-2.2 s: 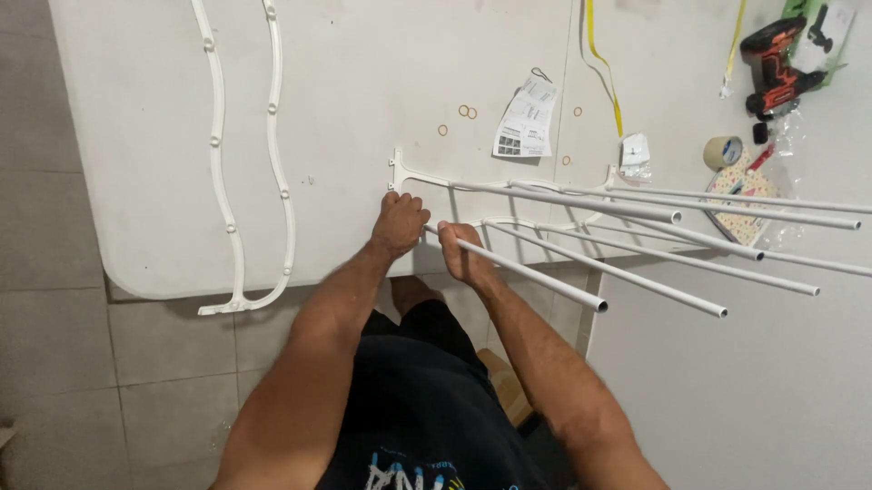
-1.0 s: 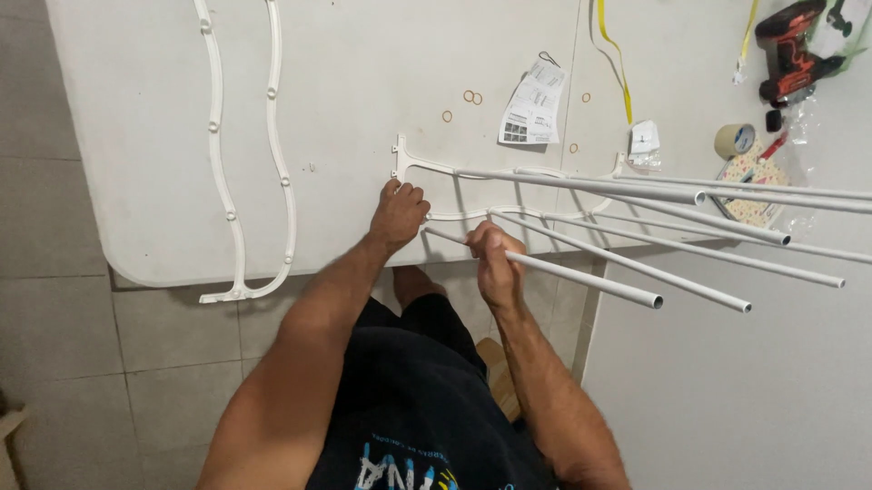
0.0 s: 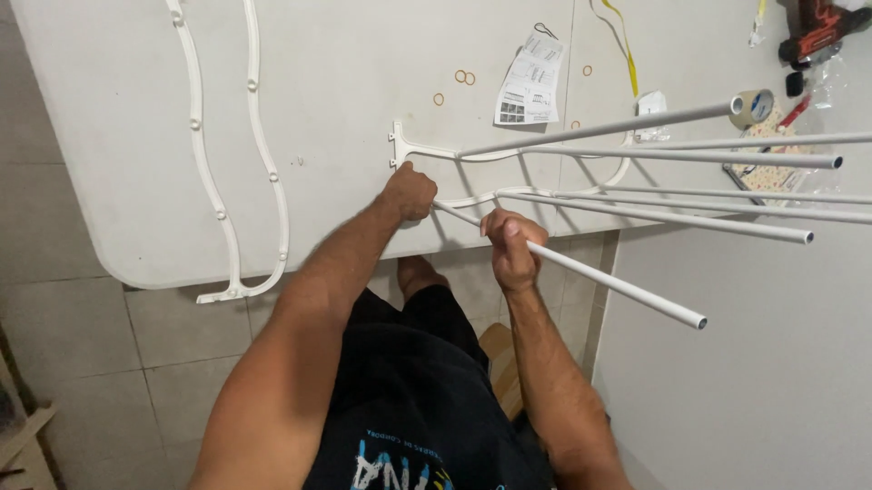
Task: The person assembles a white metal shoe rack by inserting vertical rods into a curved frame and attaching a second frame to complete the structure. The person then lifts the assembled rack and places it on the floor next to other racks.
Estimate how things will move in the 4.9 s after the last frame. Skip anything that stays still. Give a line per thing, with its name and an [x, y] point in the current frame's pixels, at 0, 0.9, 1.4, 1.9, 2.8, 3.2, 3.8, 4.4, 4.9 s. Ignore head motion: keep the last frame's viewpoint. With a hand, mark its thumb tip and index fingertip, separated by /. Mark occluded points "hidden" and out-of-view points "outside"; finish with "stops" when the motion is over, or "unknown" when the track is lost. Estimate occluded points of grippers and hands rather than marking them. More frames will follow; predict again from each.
white wavy side frame: [228, 120] [228, 120] [228, 120] [228, 120] [228, 120] [209, 105] [220, 149] outside outside
white metal rod: [565, 263] [523, 225] [547, 241] [537, 237] [484, 244] [476, 230] stops
left hand: [427, 201]/[418, 204] [427, 198]/[418, 205] [434, 201]/[419, 200] [430, 203]/[418, 204] [420, 193]/[415, 194] [293, 223]/[262, 211] [222, 265]/[235, 256] outside outside/[678, 472]
right hand: [509, 222]/[500, 252] [454, 205]/[480, 229] [489, 199]/[484, 227] [463, 205]/[483, 231] [443, 242]/[459, 202] [494, 342]/[494, 311] [541, 332]/[534, 313] [680, 443]/[679, 420] outside

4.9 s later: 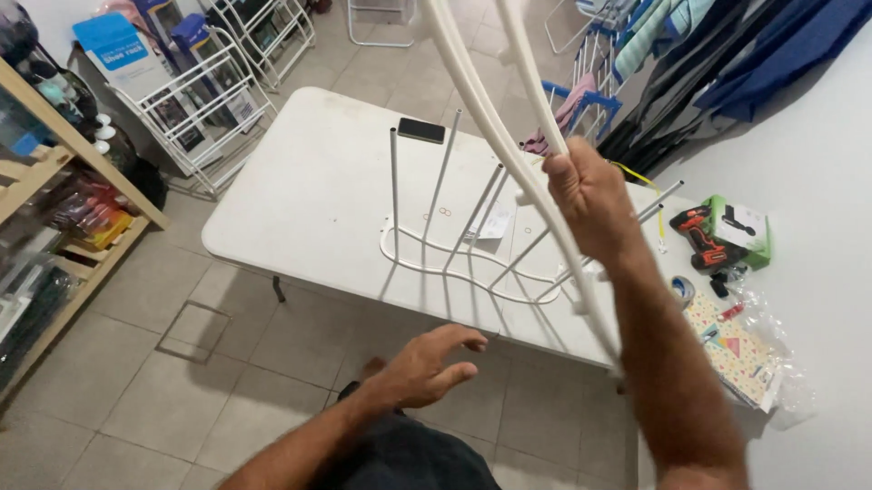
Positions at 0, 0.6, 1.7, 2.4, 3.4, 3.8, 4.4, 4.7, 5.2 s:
white wavy side frame: [525, 136] [556, 133] [538, 147] [533, 150] [524, 155] [518, 142] stops
left hand: [475, 367]/[485, 343] [405, 236]/[412, 235] [470, 138]/[474, 149] [469, 114]/[473, 143] [405, 139]/[431, 161] [401, 132]/[438, 166] [415, 126]/[430, 163] [419, 127]/[433, 163] [417, 135]/[430, 152]
right hand: [552, 161]/[546, 177] [540, 93]/[554, 118] [520, 124]/[540, 138] [519, 126]/[538, 144] [514, 129]/[533, 145] stops

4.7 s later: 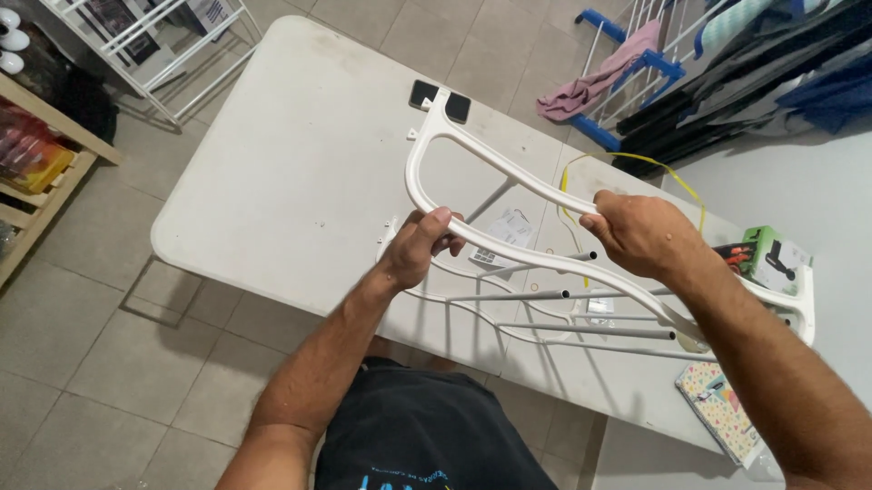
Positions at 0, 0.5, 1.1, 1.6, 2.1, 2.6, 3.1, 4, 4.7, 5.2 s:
white wavy side frame: [589, 241] [581, 243] [582, 256] [582, 255] [580, 256] [573, 256] [568, 256] [585, 256] [595, 250] [598, 247]
white metal rod: [416, 255] [415, 254] [464, 249] stops
left hand: [450, 210]/[462, 251] [445, 219]/[459, 234] [551, 249]/[568, 237] [609, 239]/[591, 263] [604, 233]/[592, 255] [625, 214]/[613, 254] [621, 222]/[603, 254] [542, 283]/[553, 285] [548, 270]/[559, 278] [554, 267]/[561, 279]
right hand: [585, 208]/[605, 224] [585, 213]/[600, 225] [625, 223]/[601, 216] [625, 232]/[606, 217] [616, 235]/[611, 227] [614, 224]/[615, 229] [654, 339]/[723, 169] [577, 297]/[562, 272] [580, 283]/[582, 276] [580, 275]/[584, 271]

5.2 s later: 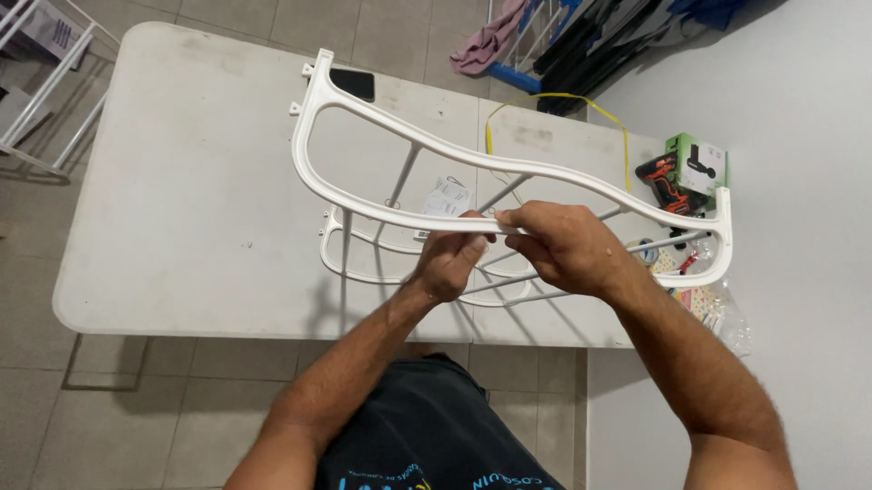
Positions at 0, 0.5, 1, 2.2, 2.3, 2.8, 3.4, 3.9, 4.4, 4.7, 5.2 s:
white wavy side frame: [515, 200] [511, 204] [439, 180] [425, 169] [421, 168] [423, 168] [434, 169] [436, 166] [435, 167] [434, 167] [382, 135]
left hand: [480, 231]/[492, 240] [483, 220]/[486, 229] [400, 200]/[414, 208] [564, 164]/[561, 210] [566, 175]/[557, 204] [494, 225]/[523, 230] [492, 236]/[506, 246] [492, 244]/[506, 258] [493, 244]/[507, 252] [498, 246]/[508, 262] [446, 208]/[451, 236]
right hand: [504, 233]/[506, 229] [501, 242]/[505, 232] [603, 211]/[605, 186] [570, 205]/[583, 176] [570, 206]/[582, 174] [569, 206]/[582, 199] [522, 263]/[515, 237] [524, 257]/[525, 241] [521, 261]/[526, 249] [518, 258]/[527, 248] [556, 270]/[574, 230]

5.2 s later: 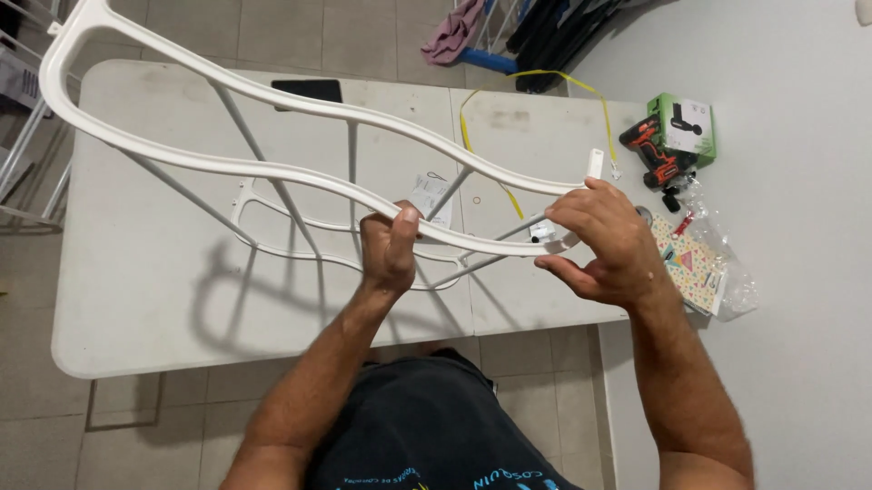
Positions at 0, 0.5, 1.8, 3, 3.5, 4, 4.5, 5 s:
white wavy side frame: [334, 147] [334, 139] [336, 137] [330, 132] [321, 133] [323, 133] [316, 129] [304, 120]
left hand: [411, 212]/[422, 238] [531, 253]/[544, 223] [516, 243]/[535, 239] [527, 248]/[515, 269] [521, 250]/[513, 263] [525, 248]/[510, 262] [506, 233]/[496, 268] [452, 244]/[496, 233]
right hand: [531, 260]/[542, 216] [539, 251]/[542, 238] [538, 250]/[541, 238] [528, 251]/[533, 236] [524, 252]/[530, 239] [523, 253]/[528, 239] [540, 247]/[556, 198] [547, 213]/[553, 189]

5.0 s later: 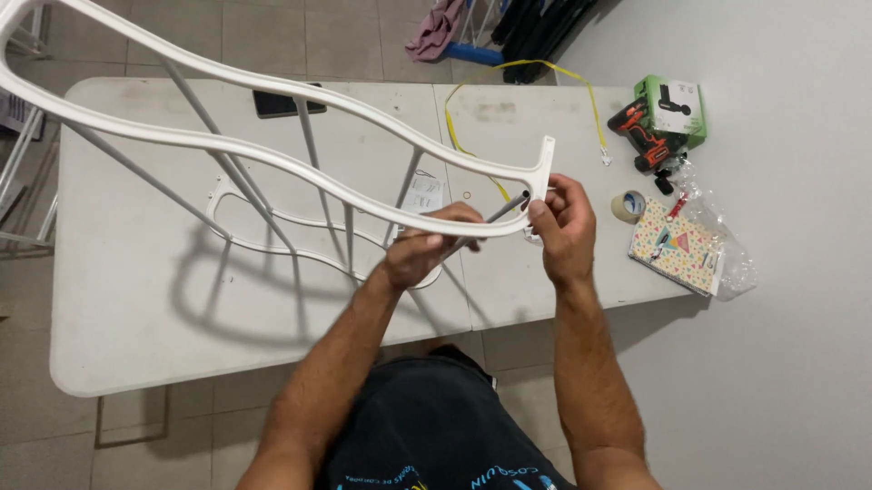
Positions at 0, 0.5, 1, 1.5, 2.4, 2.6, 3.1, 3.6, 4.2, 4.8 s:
white wavy side frame: [286, 128] [298, 137] [303, 109] [305, 109] [298, 117] [297, 120] [297, 142] [299, 145] [290, 153] [291, 162]
left hand: [442, 241]/[486, 226] [545, 180]/[535, 204] [547, 170]/[534, 195] [540, 173]/[559, 173] [551, 174]/[560, 186] [551, 179]/[560, 191] [550, 180]/[555, 197] [561, 171]/[566, 192] [558, 168]/[561, 195] [568, 172]/[567, 196]
right hand: [536, 203]/[541, 178] [554, 195]/[577, 161] [559, 190]/[581, 161] [560, 191]/[584, 167] [555, 194]/[579, 172] [558, 192]/[581, 174] [561, 175]/[572, 146] [574, 159]/[569, 148] [565, 157]/[561, 144] [575, 172]/[575, 168]

